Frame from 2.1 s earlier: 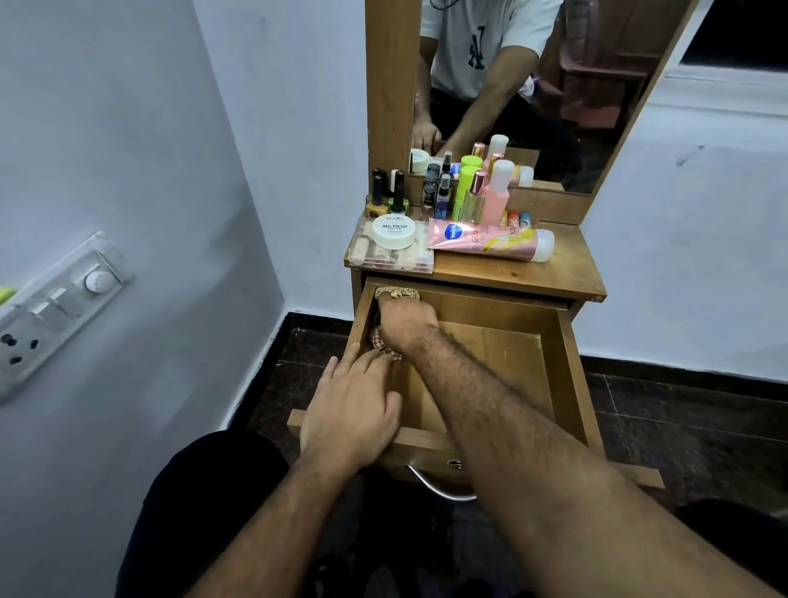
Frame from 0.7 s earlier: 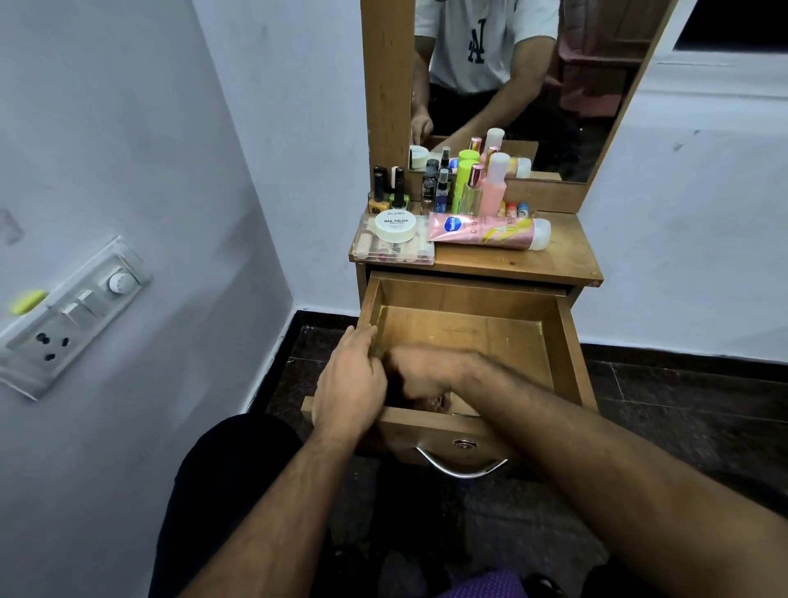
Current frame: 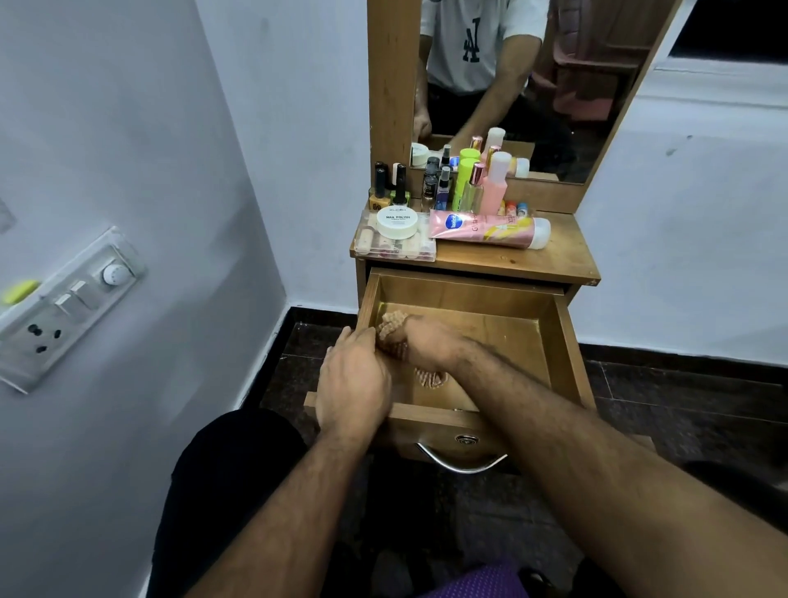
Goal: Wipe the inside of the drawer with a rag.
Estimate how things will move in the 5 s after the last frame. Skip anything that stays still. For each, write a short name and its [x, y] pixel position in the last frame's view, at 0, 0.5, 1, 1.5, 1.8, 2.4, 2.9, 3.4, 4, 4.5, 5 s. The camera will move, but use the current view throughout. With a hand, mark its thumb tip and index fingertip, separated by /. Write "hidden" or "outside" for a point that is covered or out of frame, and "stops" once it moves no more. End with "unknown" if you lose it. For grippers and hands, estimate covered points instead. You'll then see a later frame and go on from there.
checkered rag: [400, 342] [414, 365] [440, 350] [499, 403] [471, 362] [481, 380] [481, 319] [492, 396] [517, 383] [461, 397] [410, 321]
left hand: [361, 359]/[380, 336] [361, 356]/[374, 337] [375, 353]/[381, 352] [392, 341]/[377, 335] [424, 347]/[385, 326] [426, 352]/[385, 326] [423, 352]/[385, 325] [423, 353]/[386, 327] [423, 353]/[385, 327] [423, 351]/[386, 327] [413, 344]/[385, 322]
right hand: [410, 354]/[394, 345] [416, 363]/[393, 358] [456, 352]/[430, 344] [495, 403]/[487, 414] [475, 357]/[466, 357] [486, 372]/[477, 373] [505, 319]/[499, 320] [520, 402]/[509, 406] [519, 380]/[516, 367] [486, 400]/[478, 410] [436, 328]/[420, 317]

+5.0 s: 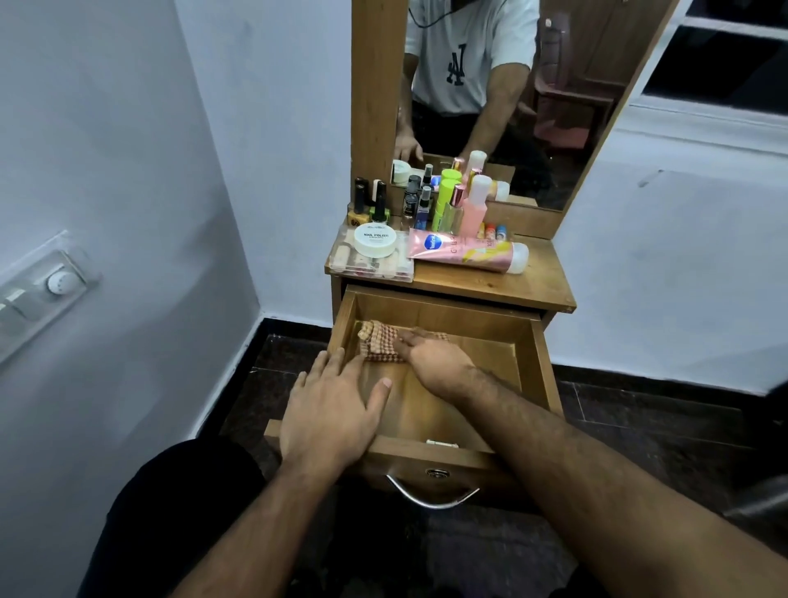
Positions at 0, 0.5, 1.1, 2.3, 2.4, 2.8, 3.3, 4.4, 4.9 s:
checkered rag: [385, 342] [461, 348] [425, 422] [363, 327] [362, 325] [383, 362] [393, 422] [491, 323] [535, 301]
left hand: [386, 371]/[358, 345] [383, 373]/[358, 350] [372, 367]/[354, 351] [362, 369]/[355, 345] [361, 368]/[354, 344] [363, 367]/[355, 344] [360, 368]/[356, 346] [500, 319]/[496, 332] [533, 275]/[538, 277]
right hand: [412, 351]/[397, 337] [486, 366]/[478, 359] [458, 430]/[438, 439] [367, 337]/[362, 316] [359, 342]/[363, 326] [367, 351]/[368, 342] [403, 418]/[384, 431] [495, 359]/[487, 336] [542, 308]/[548, 292]

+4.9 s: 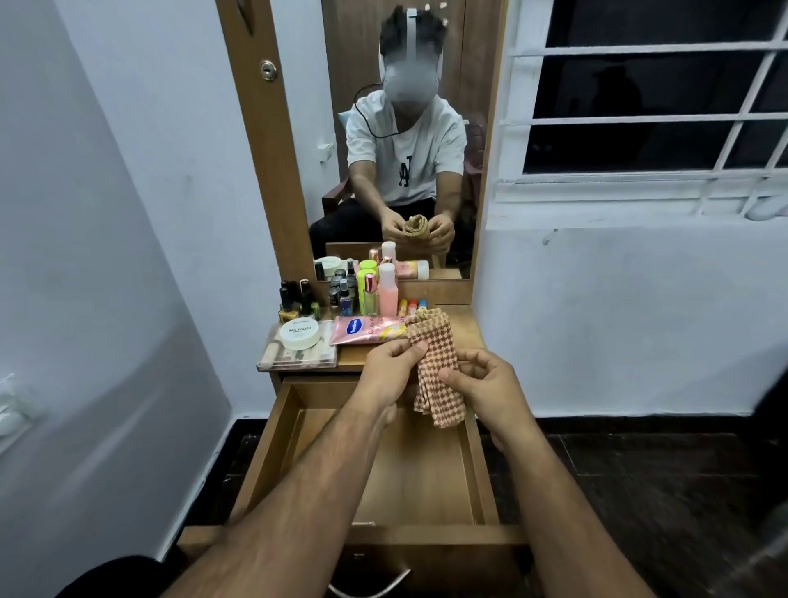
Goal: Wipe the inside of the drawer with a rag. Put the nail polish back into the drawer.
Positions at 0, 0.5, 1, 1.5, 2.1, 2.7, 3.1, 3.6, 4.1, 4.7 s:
checkered rag: [436, 367] [466, 308] [460, 323] [466, 325] [468, 324] [462, 321] stops
gold nail polish bottle: [288, 308] [288, 308] [288, 308] [288, 308] [288, 308] [288, 308] [288, 308] [289, 305] [292, 305] [281, 288]
pale blue nail polish bottle: [308, 305] [308, 305] [308, 305] [308, 305] [308, 305] [308, 305] [308, 305] [304, 303] [306, 300] [303, 289]
left hand: [426, 344]/[432, 346] [458, 295]/[455, 290] [453, 308]/[445, 299] [463, 320]/[455, 312] [470, 310]/[460, 304] [365, 325]/[363, 309] [281, 314]/[280, 301] [286, 297]/[278, 287] [290, 305]/[284, 295] [279, 283]/[270, 277]
right hand: [439, 373]/[445, 357] [464, 309]/[477, 306] [466, 323]/[472, 313] [478, 329]/[481, 317] [484, 318]/[479, 317] [405, 329]/[403, 325] [331, 339]/[329, 332] [305, 299]/[306, 292] [307, 303]/[308, 294] [304, 279]/[311, 271]

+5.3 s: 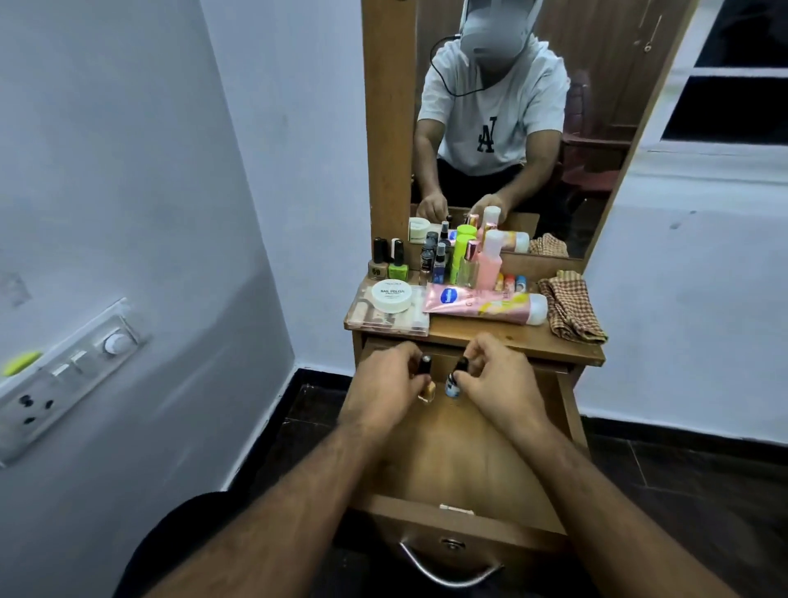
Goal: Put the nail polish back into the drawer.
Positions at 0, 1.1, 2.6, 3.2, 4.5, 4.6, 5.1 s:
gold nail polish bottle: [425, 382] [408, 383] hidden [381, 357] stops
pale blue nail polish bottle: [456, 380] [423, 390] [401, 367] stops
brown nail polish bottle: [379, 260] [379, 260] [379, 260] [379, 261] [407, 366] [407, 384] [400, 400]
green nail polish bottle: [398, 264] [398, 264] [398, 264] [397, 266] [431, 367] [429, 386] [420, 401]
left hand: [429, 377]/[424, 363] [398, 384]/[401, 377] [394, 325]/[393, 322] [377, 248]/[369, 235] [413, 361]/[406, 353] [411, 379]/[408, 370] [401, 398]/[401, 378]
right hand: [457, 375]/[464, 363] [427, 396]/[428, 393] [423, 331]/[420, 337] [397, 253]/[397, 241] [431, 359]/[435, 354] [428, 380]/[432, 375] [422, 401]/[426, 395]

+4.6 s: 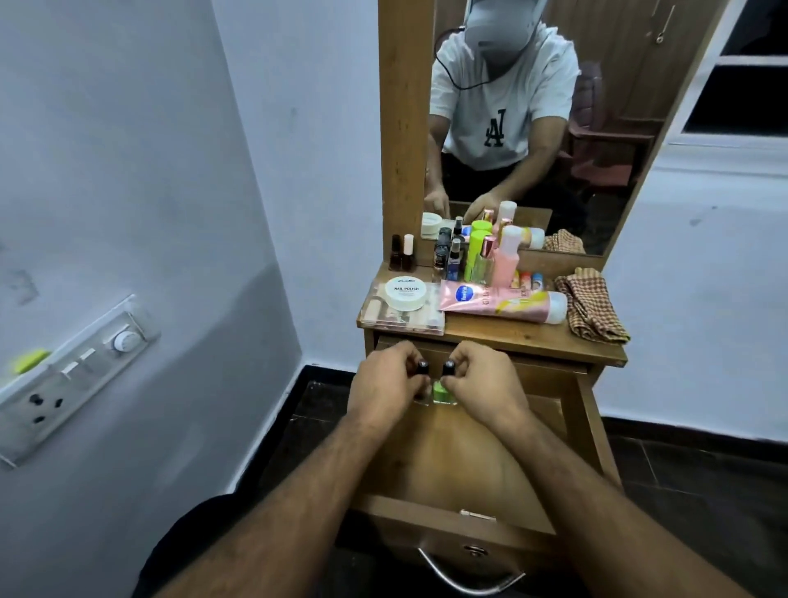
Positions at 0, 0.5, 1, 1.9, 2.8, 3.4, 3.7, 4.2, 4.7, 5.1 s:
brown nail polish bottle: [422, 383] [414, 400] [412, 398] [398, 382] stops
green nail polish bottle: [445, 386] [435, 401] [435, 404] [415, 387] [416, 383] stops
dark nail polish with black cap: [395, 254] [395, 254] [395, 254] [395, 254] [395, 254] [395, 254] [395, 254] [396, 251] [389, 244] [403, 320]
dark nail polish with white cap: [408, 254] [408, 254] [408, 254] [408, 254] [408, 254] [408, 254] [408, 254] [404, 251] [400, 247] [415, 323]
left hand: [427, 379]/[424, 370] [416, 398]/[415, 378] [413, 391]/[416, 372] [391, 370]/[401, 352] [392, 371]/[395, 347] [394, 371]/[389, 361] [373, 278]/[373, 272] [389, 256]/[394, 238] [389, 253]/[393, 238] [406, 325]/[410, 308]
right hand: [445, 380]/[450, 375] [437, 401]/[441, 395] [445, 416]/[445, 411] [427, 395]/[423, 388] [427, 390]/[425, 379] [439, 366]/[436, 368] [420, 276]/[417, 274] [411, 245]/[407, 234] [403, 241]/[401, 231] [418, 321]/[417, 304]

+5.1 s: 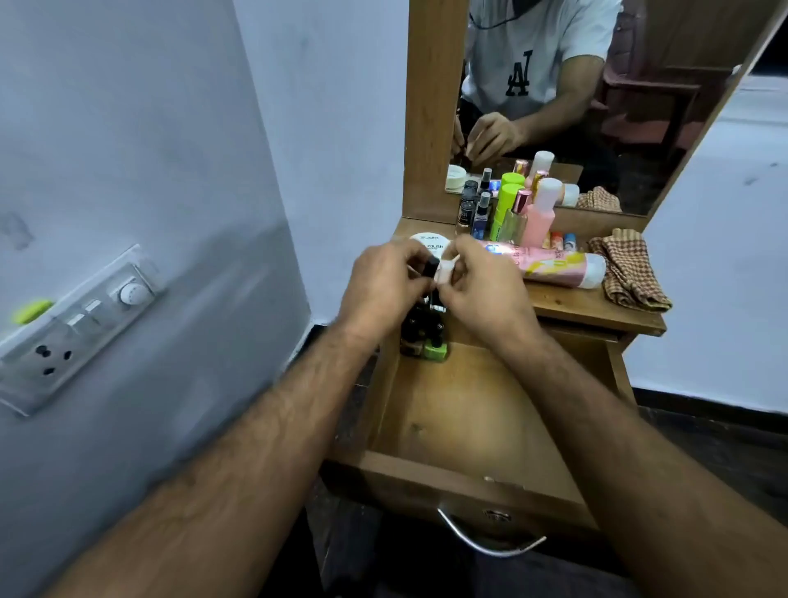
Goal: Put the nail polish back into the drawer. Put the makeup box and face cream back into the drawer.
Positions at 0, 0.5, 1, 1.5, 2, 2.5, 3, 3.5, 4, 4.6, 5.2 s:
dark nail polish with black cap: [427, 279] [427, 363] [424, 366] [418, 357] stops
dark nail polish with white cap: [441, 282] [446, 369] [438, 367] [433, 359] stops
round white jar: [430, 244] [430, 244] [430, 244] [430, 244] [430, 244] [430, 244] [430, 244] [430, 244] [430, 244] [429, 247] [506, 284]
left hand: [431, 285]/[436, 266] [426, 363]/[427, 350] [418, 357]/[417, 342] [409, 343]/[415, 331] [408, 338]/[413, 329] [412, 341]/[413, 327] [428, 333]/[423, 318] [454, 295]/[452, 288] [397, 256]/[394, 249] [386, 258]/[370, 270] [389, 260]/[377, 264]
right hand: [444, 281]/[444, 262] [453, 365]/[454, 356] [440, 375]/[448, 364] [432, 374]/[443, 367] [427, 369]/[437, 365] [428, 370]/[439, 365] [446, 362]/[454, 363] [472, 331]/[476, 335] [453, 256]/[462, 254] [411, 257]/[435, 231] [481, 291]/[511, 272]

